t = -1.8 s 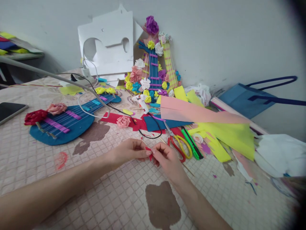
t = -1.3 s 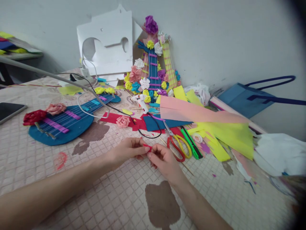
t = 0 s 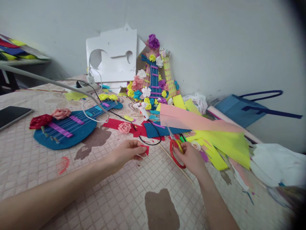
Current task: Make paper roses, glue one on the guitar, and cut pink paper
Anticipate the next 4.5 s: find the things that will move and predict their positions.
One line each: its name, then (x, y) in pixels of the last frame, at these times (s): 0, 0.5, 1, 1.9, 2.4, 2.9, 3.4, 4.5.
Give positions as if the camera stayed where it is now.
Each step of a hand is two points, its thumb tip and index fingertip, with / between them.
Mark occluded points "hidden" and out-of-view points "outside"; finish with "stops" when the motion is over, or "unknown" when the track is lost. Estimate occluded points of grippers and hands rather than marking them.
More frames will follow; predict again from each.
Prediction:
scissors with red and yellow handles: (175, 146) (162, 149) (161, 151) (160, 150) (156, 157) (151, 160) stops
small red paper piece: (145, 150) (148, 152) (143, 145) (146, 150) (142, 138) (138, 131) stops
left hand: (149, 148)/(144, 152) (151, 150)/(146, 154) (148, 146)/(144, 149) (151, 151)/(147, 153) (143, 138)/(139, 142) (138, 130)/(133, 135) stops
right hand: (174, 147)/(180, 148) (148, 156)/(159, 150) (149, 156)/(155, 154) (148, 153)/(155, 150) (150, 157)/(149, 158) (142, 161)/(147, 164) stops

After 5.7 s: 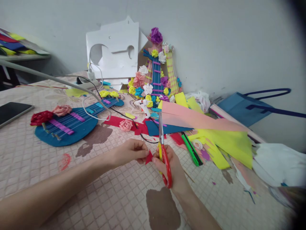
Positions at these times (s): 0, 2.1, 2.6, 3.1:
scissors with red and yellow handles: (163, 151) (159, 161) stops
small red paper piece: (148, 157) (141, 132) stops
left hand: (152, 154)/(148, 158) (144, 134)/(138, 137) stops
right hand: (152, 158)/(159, 153) (150, 166)/(155, 163) stops

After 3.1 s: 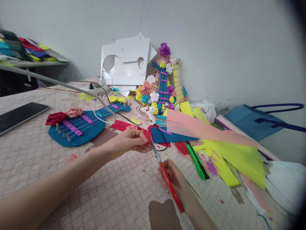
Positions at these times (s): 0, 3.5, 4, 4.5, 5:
scissors with red and yellow handles: (163, 169) (163, 169) (163, 168) (164, 167) (171, 161)
small red paper piece: (148, 138) (147, 142) (147, 142) (148, 144) (157, 164)
left hand: (150, 141)/(145, 143) (150, 144)/(146, 145) (149, 143)/(146, 145) (150, 146)/(146, 148) (160, 167)/(155, 170)
right hand: (154, 176)/(160, 174) (157, 172)/(161, 172) (155, 175)/(160, 174) (159, 169)/(162, 171) (159, 168)/(165, 164)

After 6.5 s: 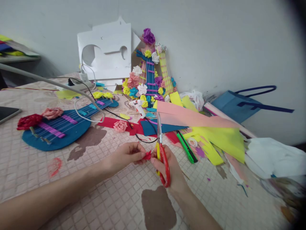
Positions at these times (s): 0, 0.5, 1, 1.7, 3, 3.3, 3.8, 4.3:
scissors with red and yellow handles: (161, 150) (161, 150) (159, 150) (160, 150) (159, 151) (159, 154) (151, 159) (150, 159)
small red paper piece: (147, 156) (146, 154) (144, 162) (148, 155) (147, 156) (138, 138) (133, 131) (132, 130)
left hand: (149, 155)/(145, 157) (147, 148)/(146, 149) (151, 158)/(144, 161) (151, 156)/(145, 159) (150, 156)/(143, 159) (140, 137)/(135, 143) (135, 130)/(127, 135) (134, 129)/(128, 135)
right hand: (150, 158)/(157, 153) (150, 158)/(156, 154) (147, 158)/(155, 155) (148, 157)/(155, 155) (146, 157)/(153, 155) (153, 154)/(153, 157) (142, 165)/(148, 163) (143, 163)/(147, 163)

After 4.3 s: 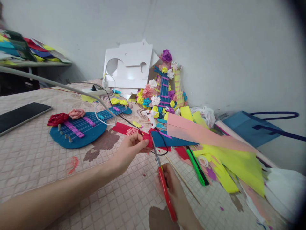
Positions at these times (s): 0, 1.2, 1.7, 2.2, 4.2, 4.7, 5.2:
right hand: (154, 176)/(158, 176) (154, 178)/(159, 178) (153, 178)/(158, 178) (155, 177)/(159, 178) (156, 181)/(162, 180) (157, 179)/(163, 180) (160, 171)/(162, 174)

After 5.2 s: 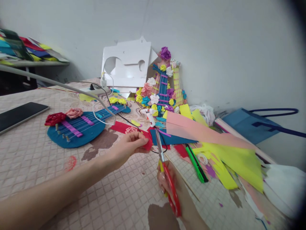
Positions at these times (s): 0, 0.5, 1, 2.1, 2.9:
scissors with red and yellow handles: (165, 169) (171, 162) (167, 166) (172, 168) (174, 165)
small red paper piece: (147, 143) (156, 162) (151, 151) (157, 165) (156, 165)
left hand: (150, 140)/(146, 145) (158, 158)/(154, 163) (155, 150)/(149, 153) (159, 167)/(157, 167) (159, 163)/(153, 166)
right hand: (159, 169)/(161, 172) (157, 164)/(163, 162) (160, 165)/(161, 168) (164, 169)/(163, 170) (163, 165)/(166, 166)

